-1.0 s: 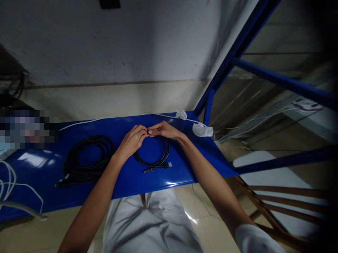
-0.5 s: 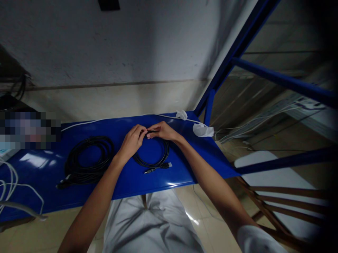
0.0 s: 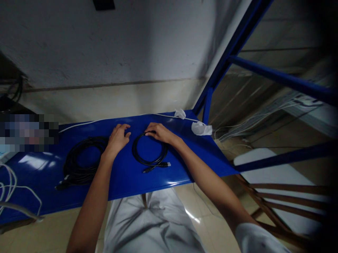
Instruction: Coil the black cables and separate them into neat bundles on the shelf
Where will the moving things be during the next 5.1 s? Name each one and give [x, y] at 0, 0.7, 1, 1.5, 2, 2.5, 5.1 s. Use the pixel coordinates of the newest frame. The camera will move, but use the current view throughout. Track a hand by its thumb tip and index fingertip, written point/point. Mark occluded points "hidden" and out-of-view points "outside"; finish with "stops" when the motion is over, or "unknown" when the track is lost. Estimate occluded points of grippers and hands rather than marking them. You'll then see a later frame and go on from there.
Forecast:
pink paper note: hidden hidden hidden [24, 125] [24, 125] [36, 137] [35, 136]
left hand: [129, 131]/[131, 126] [136, 128]/[137, 127] [96, 125]/[95, 119] [59, 136]/[57, 134] [61, 143]/[59, 136] [41, 146]/[27, 143] [38, 138]/[33, 141]
right hand: [146, 134]/[143, 133] [135, 131]/[137, 128] [142, 130]/[142, 126] [155, 124]/[158, 125] [156, 123]/[160, 124] [158, 121]/[164, 124] [154, 126]/[156, 126]

